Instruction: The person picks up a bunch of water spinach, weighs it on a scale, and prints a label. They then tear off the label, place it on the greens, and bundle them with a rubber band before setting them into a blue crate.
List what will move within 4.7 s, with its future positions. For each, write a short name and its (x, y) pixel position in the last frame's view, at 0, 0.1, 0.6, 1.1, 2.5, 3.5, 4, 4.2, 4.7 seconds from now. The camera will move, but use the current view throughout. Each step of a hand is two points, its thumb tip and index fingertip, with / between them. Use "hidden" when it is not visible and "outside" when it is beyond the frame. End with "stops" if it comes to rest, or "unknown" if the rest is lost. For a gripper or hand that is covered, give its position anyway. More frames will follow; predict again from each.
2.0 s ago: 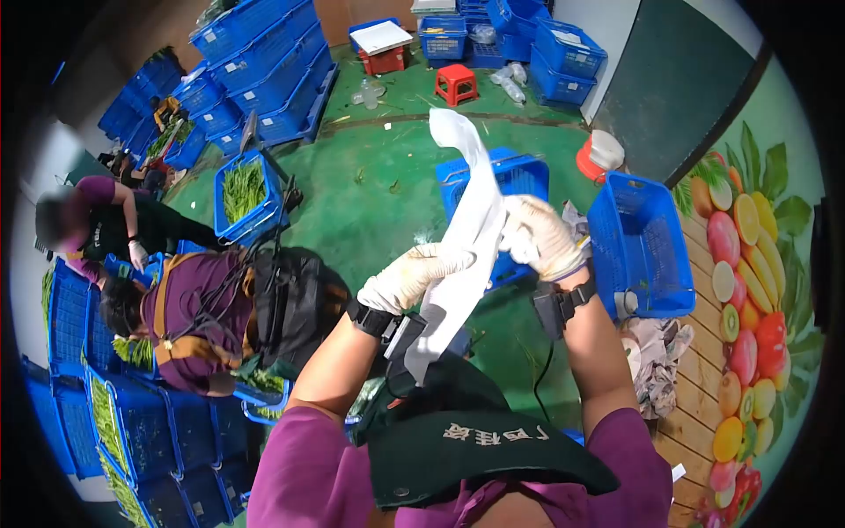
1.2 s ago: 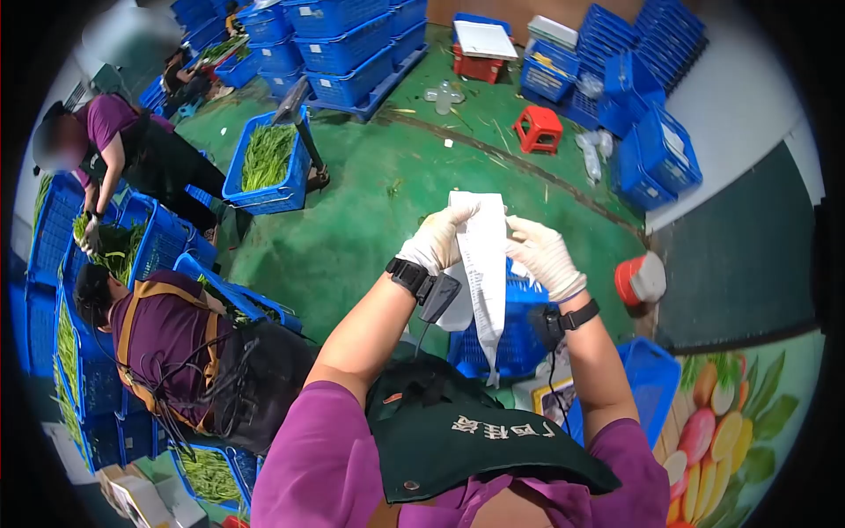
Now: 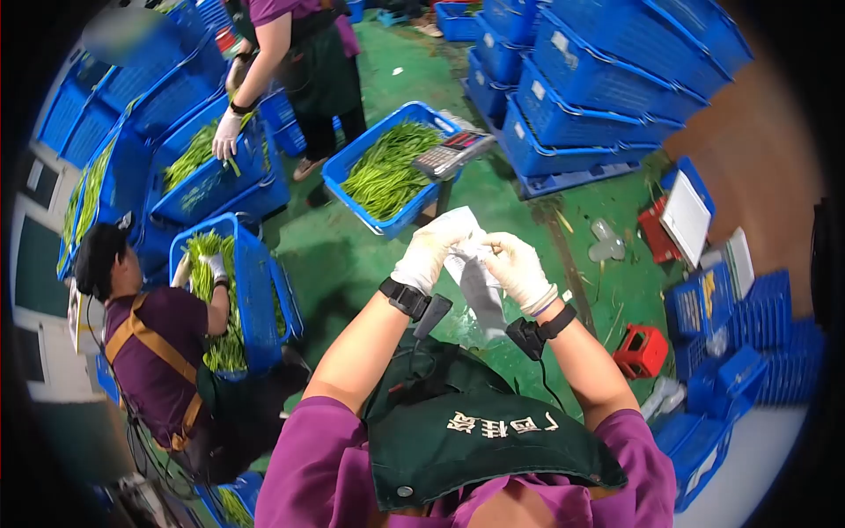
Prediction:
white label backing strip: (469, 257) (455, 244) (373, 224) (305, 261) (354, 236) (385, 240) (379, 235) (376, 239) (365, 277)
small white label: hidden hidden (410, 179) (483, 119) (476, 129) stops
left hand: (464, 230)/(468, 227) (454, 230)/(454, 227) (340, 224)/(346, 219) (291, 258)/(296, 259) (333, 232)/(332, 225) (357, 230)/(359, 225) (360, 221)/(362, 221) (358, 224)/(359, 223) (328, 294)/(334, 286)
right hand: (483, 259)/(483, 245) (465, 242)/(464, 230) (436, 176)/(429, 170) (482, 115)/(492, 112) (355, 214)/(340, 208) (379, 223)/(369, 219) (377, 220)/(366, 216) (378, 219)/(366, 217) (488, 133)/(483, 130)

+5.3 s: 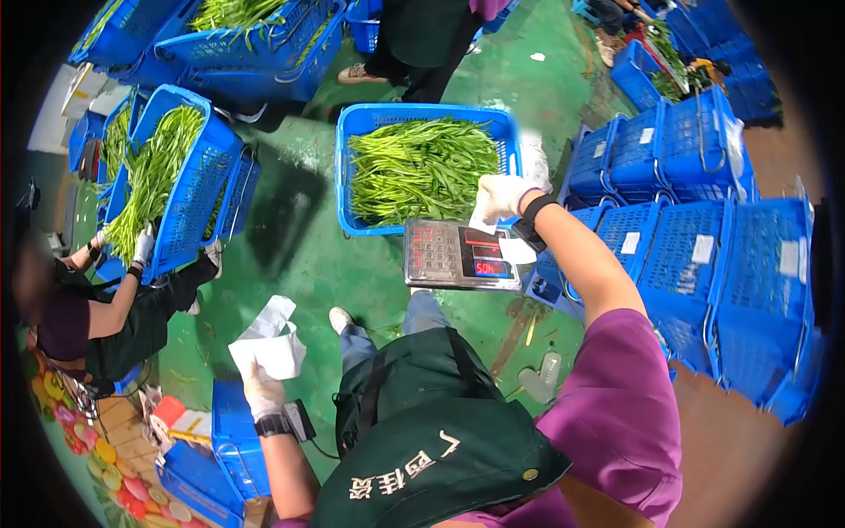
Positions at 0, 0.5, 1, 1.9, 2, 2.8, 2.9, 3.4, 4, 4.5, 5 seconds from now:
white label backing strip: (269, 343) (320, 367) (285, 352) (276, 396) (282, 391) (295, 362) (297, 378) (313, 417) (337, 433) (339, 341) (282, 403)
small white label: hidden hidden hidden hidden hidden (388, 348) (450, 321) (441, 214) stops
left hand: (249, 356)/(253, 344) (279, 380)/(283, 368) (248, 350)/(252, 327) (244, 372)/(257, 359) (252, 361)/(262, 352) (249, 373)/(261, 358) (249, 389)/(259, 374) (279, 441)/(286, 430) (303, 460)/(309, 447) (369, 351)/(363, 332) (325, 482)/(332, 469)
right hand: (491, 221)/(491, 200) (479, 221)/(464, 164) (338, 355)/(319, 339) (280, 383)/(252, 376) (282, 384)/(248, 381) (452, 336)/(423, 329) (488, 310)/(466, 301) (455, 213)/(451, 194) (439, 212)/(419, 160) (338, 332)/(326, 330) (269, 346)/(254, 328)

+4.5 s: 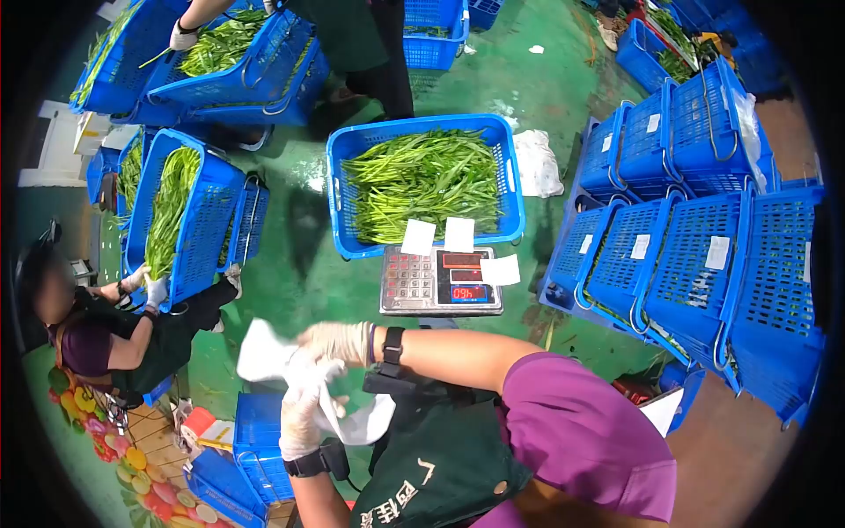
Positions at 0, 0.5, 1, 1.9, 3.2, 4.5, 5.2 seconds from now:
white label backing strip: (297, 374) (261, 421) (231, 482) (156, 450) (135, 465) hidden hidden
left hand: (316, 385)/(321, 365) (301, 489)/(310, 478) (256, 513)/(249, 499) (149, 450)/(147, 444) (134, 461)/(137, 467) (125, 483)/(122, 472) (98, 433)/(99, 427)
right hand: (298, 365)/(291, 362) (246, 375)/(235, 359) (264, 487)/(266, 485) (150, 445)/(154, 444) (135, 467)/(135, 468) (114, 463)/(113, 469) (79, 415)/(85, 418)

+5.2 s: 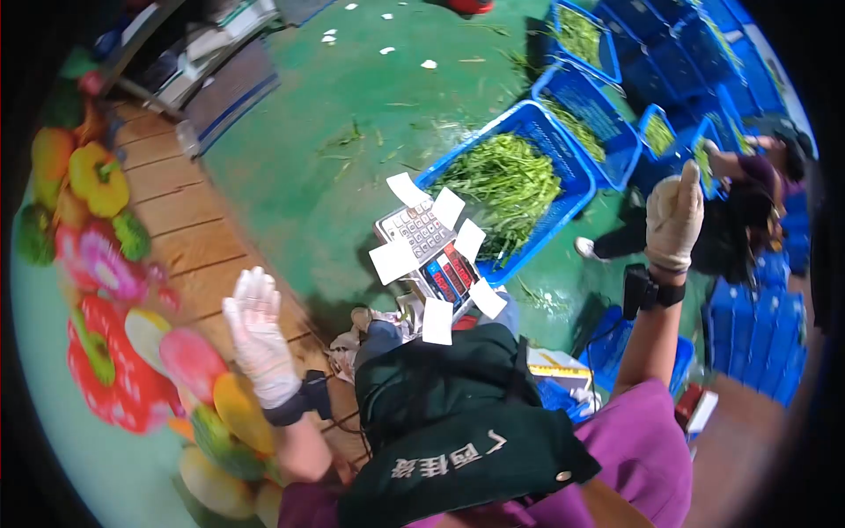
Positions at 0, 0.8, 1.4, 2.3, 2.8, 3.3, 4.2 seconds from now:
white label backing strip: hidden hidden outside (594, 168) stops
few loose water spinach stalks: hidden hidden (524, 63) (524, 63) (523, 62) (546, 20) (590, 64)
left hand: (223, 308)/(244, 278) (103, 136)/(123, 124) outside outside (468, 2)/(464, 4) (524, 12)/(520, 13) (534, 4)/(530, 6)
right hand: (692, 171)/(668, 202) (540, 10)/(496, 17) outside (535, 22)/(530, 25) (527, 69)/(525, 72) (533, 13)/(528, 11) (587, 76)/(586, 84)

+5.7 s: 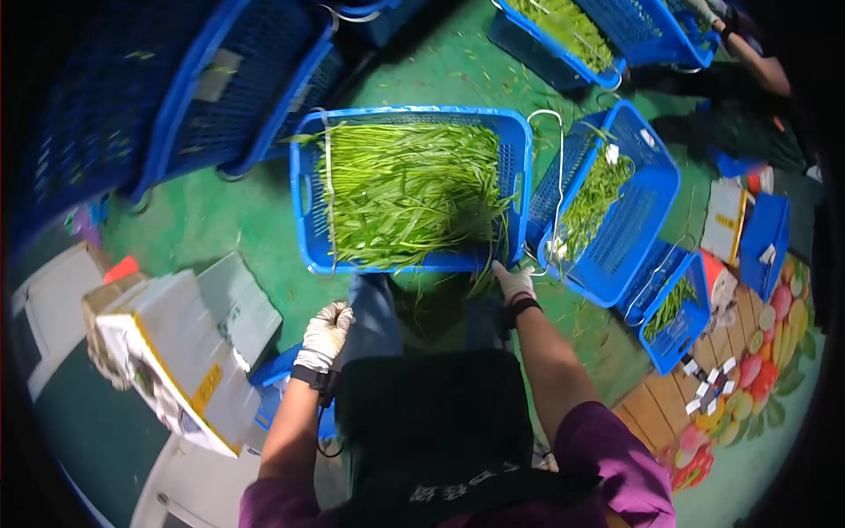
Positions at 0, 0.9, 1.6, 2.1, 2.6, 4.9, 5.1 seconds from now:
bunch of water spinach: (416, 218) (436, 181) (412, 207) (394, 216) (457, 204) (433, 224) (430, 228)
left hand: (348, 311)/(350, 305) (403, 224)/(400, 219) (406, 230)/(413, 234) (397, 256)/(402, 256) (443, 304)/(444, 305) (458, 295)/(461, 285) (449, 289)/(461, 286)
right hand: (493, 265)/(533, 270) (539, 266)/(530, 259) (512, 273)/(506, 262) (463, 285)/(460, 275) (451, 227)/(446, 220) (447, 321)/(441, 304) (446, 324)/(440, 302)

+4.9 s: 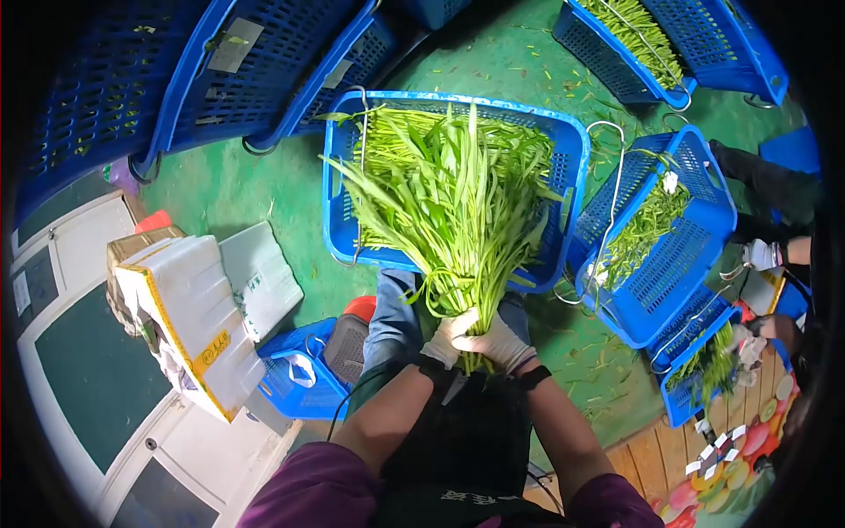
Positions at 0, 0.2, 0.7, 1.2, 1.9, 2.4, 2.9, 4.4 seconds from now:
bunch of water spinach: (465, 231) (461, 235) (510, 240) (675, 289) (744, 447) hidden hidden hidden
left hand: (479, 313)/(485, 303) (470, 305)/(484, 304) (462, 256)/(472, 252) (502, 236)/(494, 232) (682, 522)/(654, 495) unknown
right hand: (459, 342)/(457, 321) (457, 345)/(457, 318) (508, 354)/(497, 332) (614, 421)/(602, 401) (495, 527)/(528, 493) outside outside outside

